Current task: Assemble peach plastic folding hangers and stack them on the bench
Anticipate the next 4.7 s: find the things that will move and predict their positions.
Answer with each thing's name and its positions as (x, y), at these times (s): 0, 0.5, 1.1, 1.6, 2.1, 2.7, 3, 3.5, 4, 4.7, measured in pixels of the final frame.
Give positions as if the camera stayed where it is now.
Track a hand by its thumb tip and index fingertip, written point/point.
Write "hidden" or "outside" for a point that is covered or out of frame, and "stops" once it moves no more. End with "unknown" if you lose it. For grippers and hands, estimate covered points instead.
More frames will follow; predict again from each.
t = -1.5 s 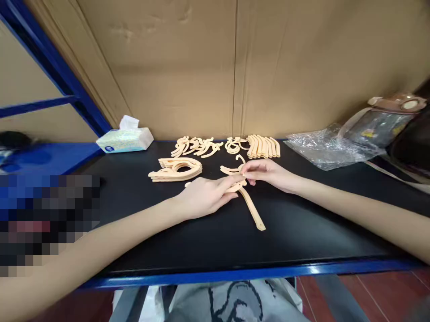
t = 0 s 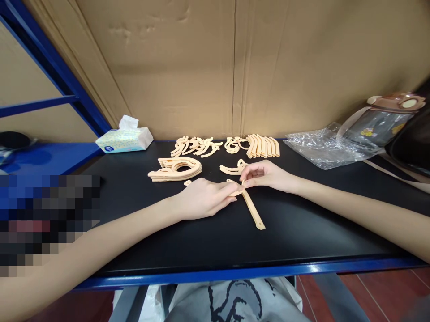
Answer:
peach plastic hanger hook: (242, 168) (242, 167) (241, 168) (241, 166) (233, 165) (232, 170) (228, 167) (229, 170) stops
peach curved hanger arm: (216, 189) (216, 189) (215, 189) (214, 189) (209, 189) (208, 193) stops
peach curved hanger arm: (252, 207) (252, 207) (252, 207) (252, 207) (252, 207) (248, 203) (250, 205) (258, 196) (257, 191) (257, 195)
left hand: (233, 199)/(238, 191) (233, 198)/(233, 191) (232, 197)/(233, 191) (232, 192)/(235, 182) (231, 184)/(231, 186) (231, 180)/(225, 189) (229, 181)/(224, 187) (229, 182)/(228, 187) stops
right hand: (244, 188)/(241, 183) (242, 185)/(240, 181) (242, 184)/(242, 181) (241, 178)/(242, 178) (243, 183)/(234, 172) (239, 201)/(241, 195) (240, 206)/(242, 196) (243, 193)/(244, 195) (248, 187)/(239, 193) (255, 188)/(234, 192)

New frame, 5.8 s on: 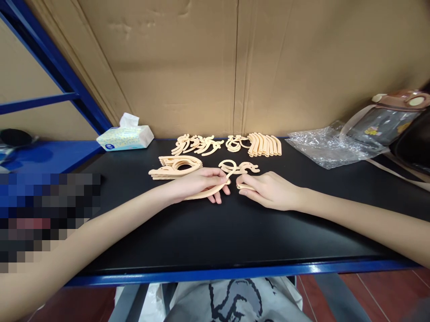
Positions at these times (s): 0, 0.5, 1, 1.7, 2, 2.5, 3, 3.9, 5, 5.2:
left hand: (233, 180)/(229, 186) (232, 180)/(229, 186) (231, 181)/(233, 186) (232, 183)/(234, 186) (235, 184)/(235, 186) (233, 184)/(234, 185) (234, 185)/(236, 185) (235, 188)/(231, 188) (235, 190)/(234, 194) (234, 191)/(234, 195)

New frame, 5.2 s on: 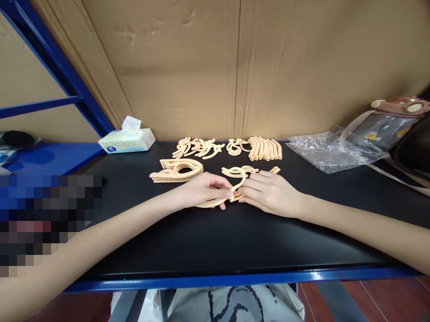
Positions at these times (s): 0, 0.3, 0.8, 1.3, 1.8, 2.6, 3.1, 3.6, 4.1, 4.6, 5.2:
peach plastic hanger hook: (240, 176) (240, 175) (240, 174) (237, 172) (236, 171) stops
left hand: (235, 196)/(235, 199) (235, 197)/(233, 199) (235, 198)/(232, 198) (236, 193)/(229, 196) (236, 188)/(233, 196) (233, 189)/(237, 192) (234, 191)/(237, 193) (236, 195)/(233, 196) (234, 190)/(239, 192) (235, 189)/(238, 191) (233, 194)/(236, 195)

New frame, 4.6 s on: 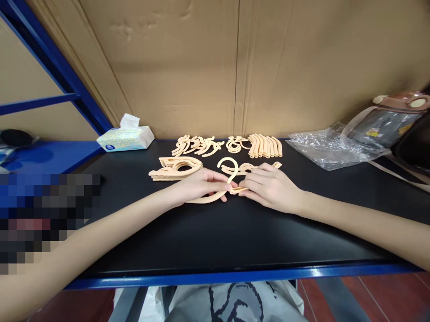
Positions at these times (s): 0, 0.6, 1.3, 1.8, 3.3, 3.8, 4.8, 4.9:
peach plastic hanger hook: (232, 168) (233, 169) (233, 169) (229, 168) (229, 168) (241, 185) (231, 170) (232, 171)
peach curved hanger arm: (208, 199) (209, 200) (209, 200) (206, 201) (206, 200) (213, 215) (208, 199) (208, 199)
peach curved hanger arm: (257, 183) (259, 185) (257, 190) (257, 191) (257, 190) (265, 172) (259, 185) (259, 185)
left hand: (234, 186)/(238, 189) (233, 192)/(236, 193) (232, 191)/(235, 195) (231, 194)/(234, 199) (235, 190)/(239, 194) (240, 211)/(246, 215) (235, 186)/(233, 190) (234, 187)/(232, 192)
right hand: (241, 192)/(245, 189) (242, 192)/(246, 190) (241, 198)/(248, 195) (240, 199)/(248, 196) (241, 197)/(247, 194) (247, 176)/(249, 176) (245, 192)/(245, 195) (246, 190)/(245, 194)

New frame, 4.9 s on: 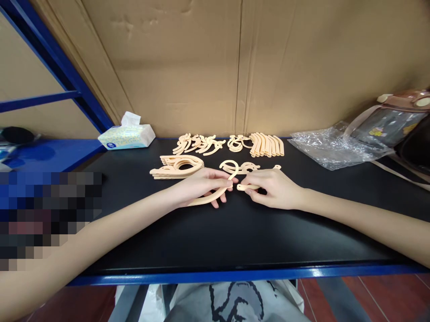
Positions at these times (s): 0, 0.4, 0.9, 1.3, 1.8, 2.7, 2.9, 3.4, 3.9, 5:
left hand: (236, 185)/(234, 190) (235, 184)/(239, 184) (236, 182)/(241, 183) (236, 183)/(240, 184) (235, 184)/(242, 183) (235, 186)/(238, 186) (231, 185)/(233, 189) (235, 183)/(241, 180) (237, 185)/(241, 186) (237, 188)/(241, 187)
right hand: (248, 189)/(246, 193) (245, 195)/(235, 190) (243, 193)/(241, 190) (244, 194)/(243, 190) (244, 194)/(242, 188) (244, 193)/(243, 187) (244, 195)/(243, 189) (243, 194)/(244, 190) (244, 193)/(245, 189) (243, 191)/(241, 185)

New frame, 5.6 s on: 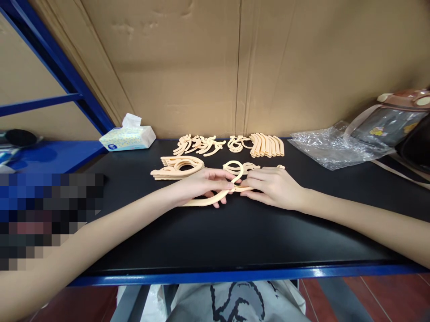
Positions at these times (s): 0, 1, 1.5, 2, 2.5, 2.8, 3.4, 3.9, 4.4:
left hand: (236, 187)/(242, 184) (237, 189)/(240, 190) (239, 193)/(238, 196) (239, 193)/(235, 193) (238, 191)/(235, 192) (237, 194)/(236, 195) (238, 196)/(235, 195) (238, 196)/(235, 194) (237, 192)/(233, 192)

